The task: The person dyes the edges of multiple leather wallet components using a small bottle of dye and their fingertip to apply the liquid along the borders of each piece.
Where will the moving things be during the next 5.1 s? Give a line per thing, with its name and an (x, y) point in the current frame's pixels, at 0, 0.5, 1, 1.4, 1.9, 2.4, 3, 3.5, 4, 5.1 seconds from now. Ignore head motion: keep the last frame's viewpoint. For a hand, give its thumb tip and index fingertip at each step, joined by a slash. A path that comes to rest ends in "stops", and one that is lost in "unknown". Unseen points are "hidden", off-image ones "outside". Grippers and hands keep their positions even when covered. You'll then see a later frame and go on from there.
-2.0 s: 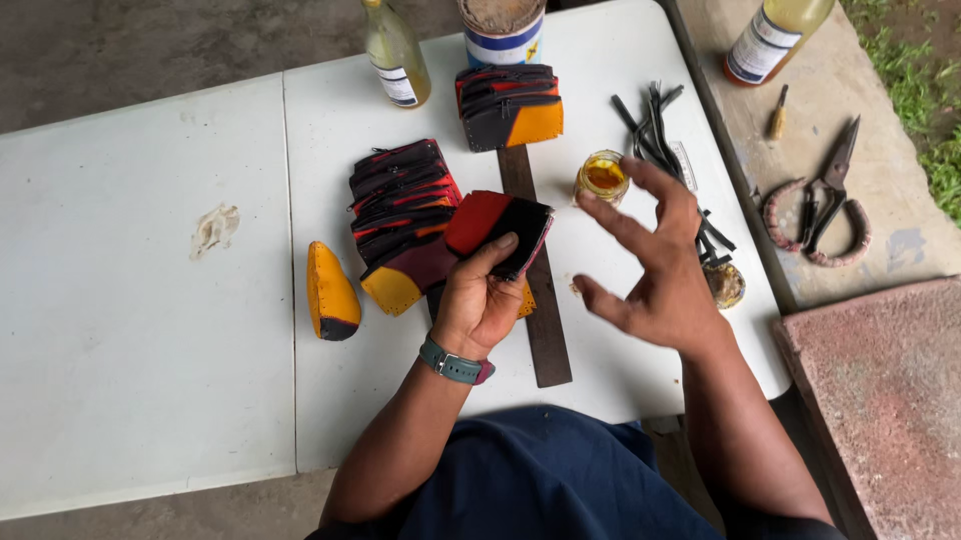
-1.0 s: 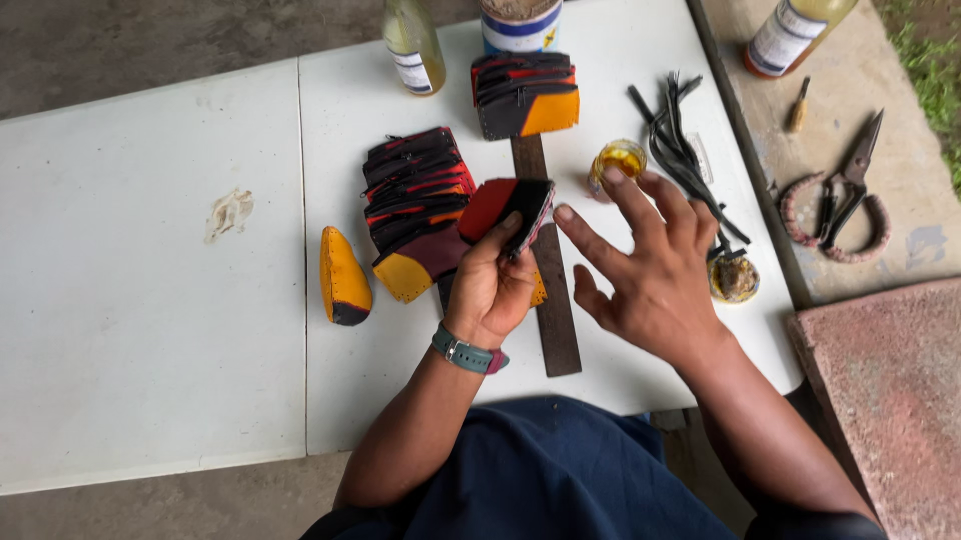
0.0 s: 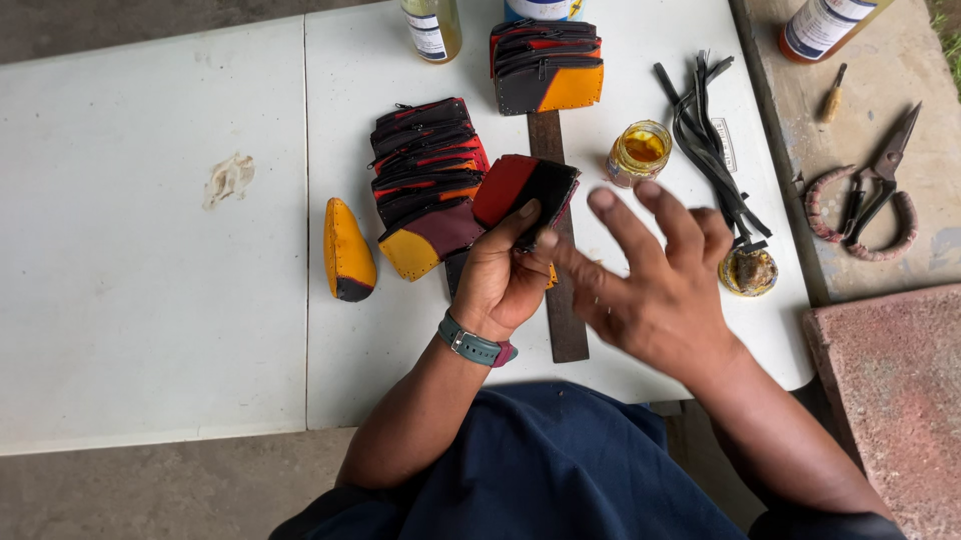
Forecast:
red and black leather wallet: (526, 195) (501, 205) (520, 304) (536, 307) (576, 360) (565, 354) (551, 337) (554, 326) (539, 301) (538, 247)
left hand: (527, 206)/(534, 199) (505, 217)/(508, 194) (524, 315)/(516, 302) (534, 321)/(521, 311) (558, 371)/(563, 369) (559, 375)/(557, 360) (553, 369)/(547, 347) (555, 361)/(552, 336) (544, 336)/(538, 312) (537, 286)/(552, 267)
right hand: (584, 273)/(552, 240) (660, 192)/(662, 131) (625, 196)/(637, 150) (660, 205)/(668, 169) (672, 306)/(595, 270) (668, 282)/(625, 252) (710, 287)/(663, 257) (666, 339)/(625, 279) (639, 353)/(607, 298) (604, 258)/(571, 195)

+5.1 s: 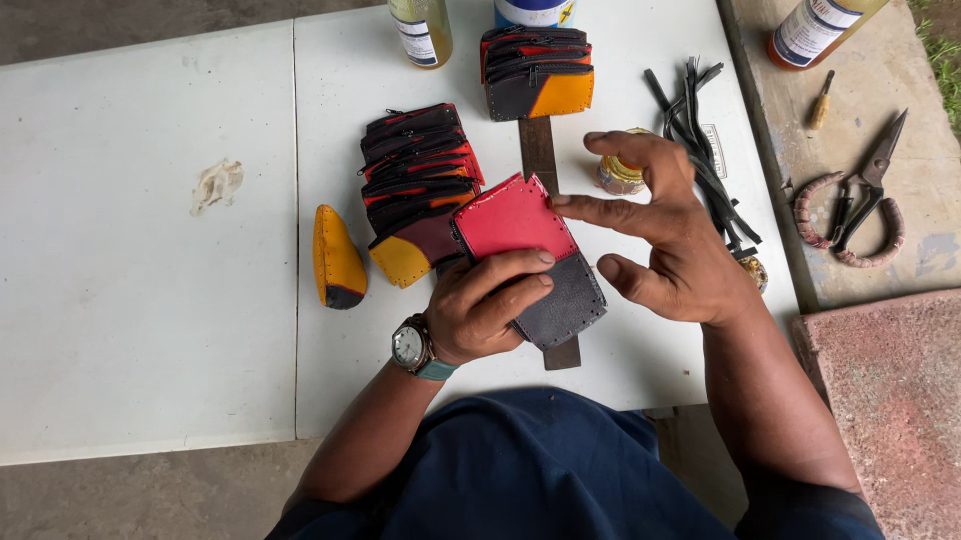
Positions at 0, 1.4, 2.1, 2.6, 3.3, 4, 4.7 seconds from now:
red and black leather wallet: (530, 260) (476, 203) (516, 237) (519, 303) (526, 308) (509, 275) (521, 289)
left hand: (530, 298)/(544, 280) (522, 237)/(493, 214) (496, 255)/(496, 240) (516, 294)/(540, 263) (529, 299)/(552, 267) (505, 268)/(514, 240) (506, 284)/(516, 257)
right hand: (597, 272)/(563, 209) (563, 326)/(550, 261) (650, 180)/(651, 141) (626, 273)/(596, 223) (628, 291)/(589, 249) (651, 205)/(649, 161) (657, 207)/(656, 174)

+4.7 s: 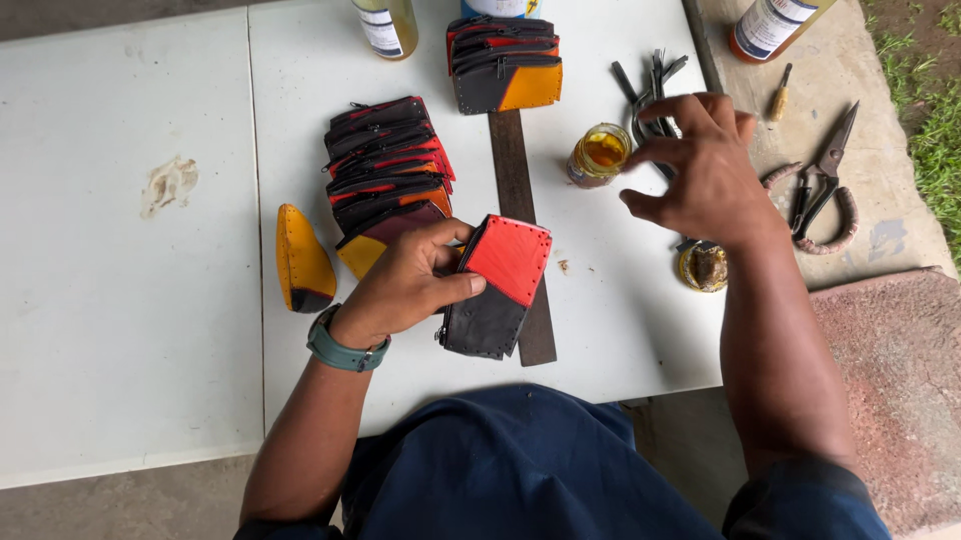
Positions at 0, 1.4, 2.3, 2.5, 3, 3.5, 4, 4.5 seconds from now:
red and black leather wallet: (495, 287) (507, 271) (488, 224) (508, 228) (487, 211) (457, 187) (460, 186) (459, 177)
left hand: (480, 281)/(490, 254) (489, 266)/(491, 234) (489, 249)/(485, 215) (507, 255)/(503, 223) (491, 238)/(485, 198) (472, 218)/(454, 185) stops
right hand: (628, 204)/(628, 171) (587, 307)/(553, 255) (612, 191)/(616, 154) (601, 270)/(563, 191) (581, 277)/(543, 216) (550, 299)/(547, 219) (554, 295)/(560, 214) (557, 293)/(533, 239)

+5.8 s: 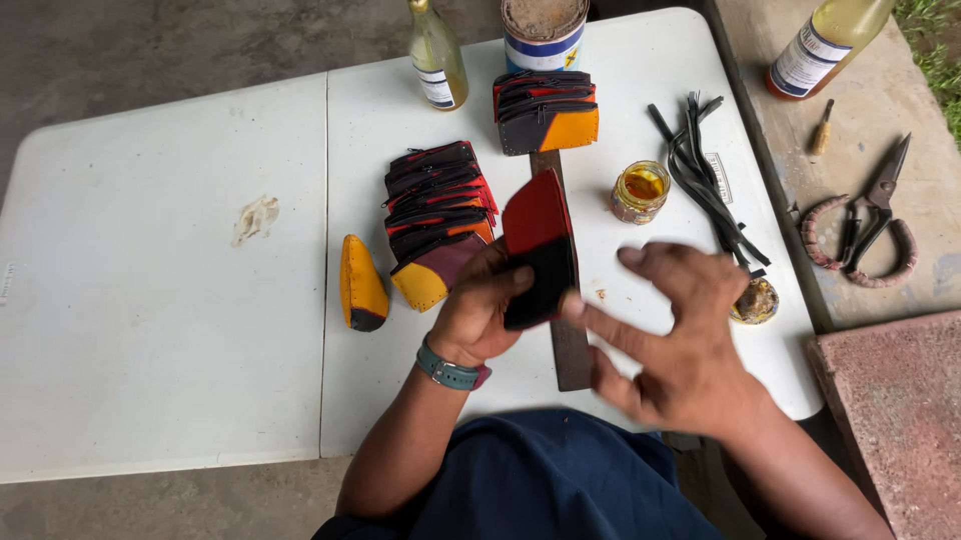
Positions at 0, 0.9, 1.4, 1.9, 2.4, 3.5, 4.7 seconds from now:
red and black leather wallet: (539, 247) (516, 175) (569, 127) (556, 121) (554, 125) stops
yellow and black leather wallet: (506, 299) (506, 299) (506, 299) (506, 299) (506, 299) (506, 299) (561, 314)
left hand: (528, 270)/(553, 235) (509, 159)/(498, 151) (558, 118)/(556, 111) (551, 115)/(547, 109) (552, 121)/(547, 106) (528, 275)/(528, 235) (568, 315)/(577, 300)
right hand: (596, 359)/(572, 307) (632, 289)/(679, 215) (632, 289)/(676, 213) (630, 285)/(667, 216) (628, 285)/(652, 227) (647, 236)/(654, 182) (692, 341)/(630, 310)

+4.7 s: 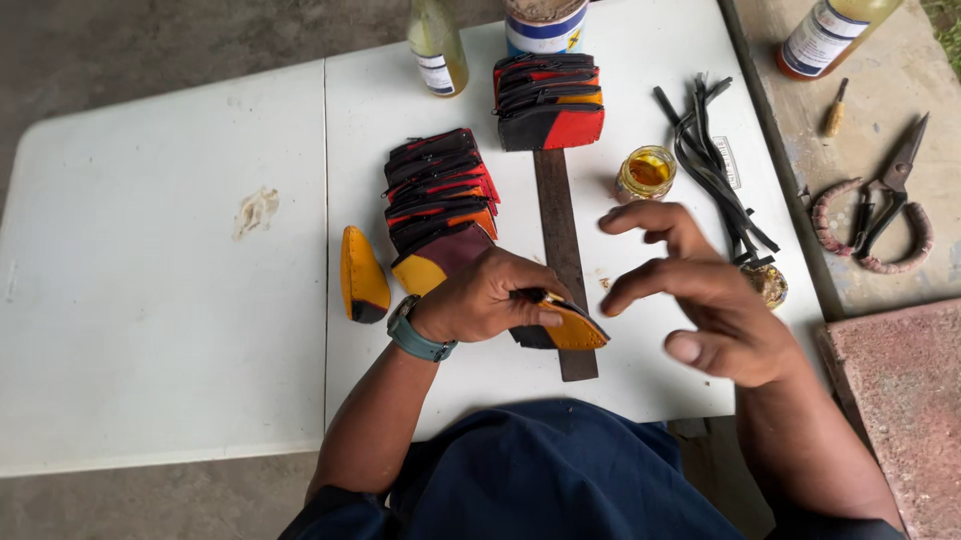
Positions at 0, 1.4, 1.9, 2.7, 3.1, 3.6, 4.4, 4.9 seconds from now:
yellow and black leather wallet: (553, 321) (533, 338) (528, 341) (521, 277) (516, 298) (529, 310) (542, 294) (546, 282)
left hand: (558, 323)/(567, 307) (541, 347)/(542, 328) (544, 341)/(554, 321) (519, 267)/(530, 238) (513, 279)/(527, 262) (530, 289)/(546, 261) (535, 312)/(552, 273) (537, 304)/(556, 270)
right hand: (678, 352)/(618, 319) (603, 373)/(568, 309) (588, 402)/(542, 340) (656, 207)/(653, 171) (630, 229)/(630, 185) (588, 353)/(561, 289) (653, 219)/(652, 178) (620, 334)/(595, 253)

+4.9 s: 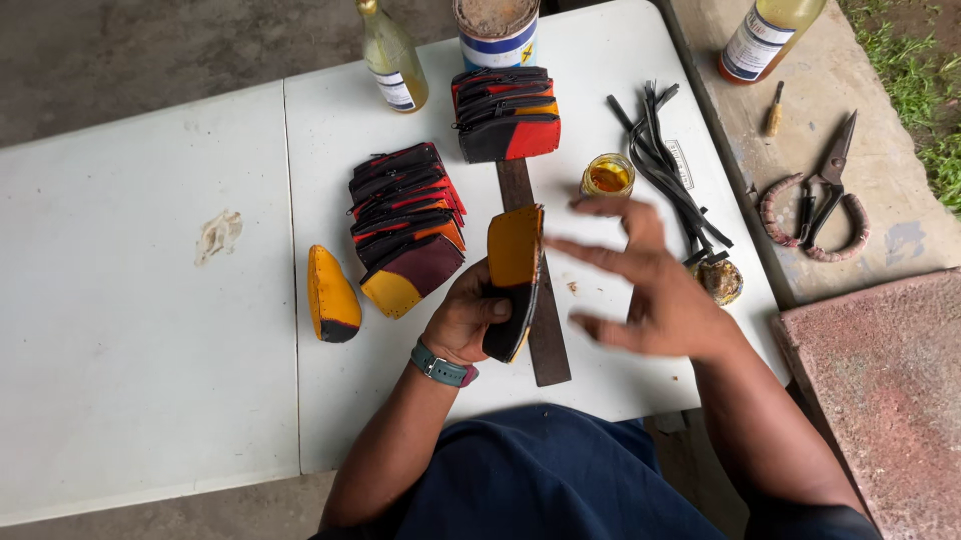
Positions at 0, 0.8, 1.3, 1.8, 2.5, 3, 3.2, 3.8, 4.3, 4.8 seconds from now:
yellow and black leather wallet: (514, 282) (498, 260) (509, 296) (480, 281) (467, 246) (492, 239) (495, 234) (483, 233) (488, 223) (509, 225)
left hand: (505, 305)/(522, 270) (499, 282)/(510, 252) (501, 317)/(523, 278) (501, 319)/(495, 265) (484, 270)/(482, 236) (493, 248)/(491, 232) (497, 246)/(496, 234) (494, 243)/(485, 221) (490, 238)/(487, 217) (516, 232)/(515, 224)
right hand: (584, 328)/(555, 251) (560, 370)/(525, 342) (565, 350)/(529, 307) (614, 324)/(579, 257) (619, 235)/(613, 199) (615, 211)/(616, 173) (571, 308)/(550, 240) (606, 224)/(606, 173) (611, 213)/(613, 172) (580, 306)/(551, 269)

